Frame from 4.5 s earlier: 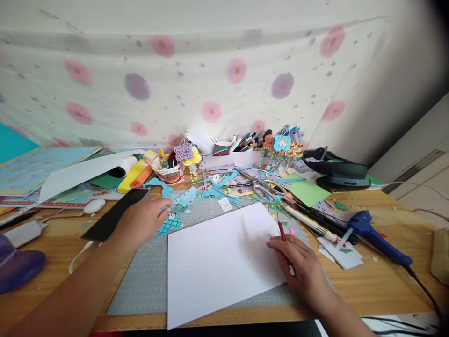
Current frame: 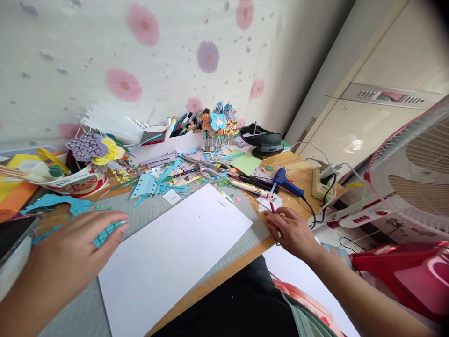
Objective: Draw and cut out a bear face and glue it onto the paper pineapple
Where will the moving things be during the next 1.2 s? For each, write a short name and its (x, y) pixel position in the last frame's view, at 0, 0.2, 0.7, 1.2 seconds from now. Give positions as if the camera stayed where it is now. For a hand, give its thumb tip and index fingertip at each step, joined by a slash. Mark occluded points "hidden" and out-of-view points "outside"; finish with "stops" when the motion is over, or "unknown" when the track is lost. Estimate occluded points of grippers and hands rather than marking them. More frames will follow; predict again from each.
red pencil: (273, 209) (282, 221) (321, 211) (217, 213)
small white paper strip: (262, 208) (270, 218) (290, 225) (194, 243)
left hand: (117, 226)/(124, 220) (138, 246)/(147, 239) (154, 274)/(164, 267) (178, 257)/(183, 249)
right hand: (271, 223)/(265, 218) (277, 236)/(271, 232) (299, 227)/(305, 223) (204, 239)/(214, 224)

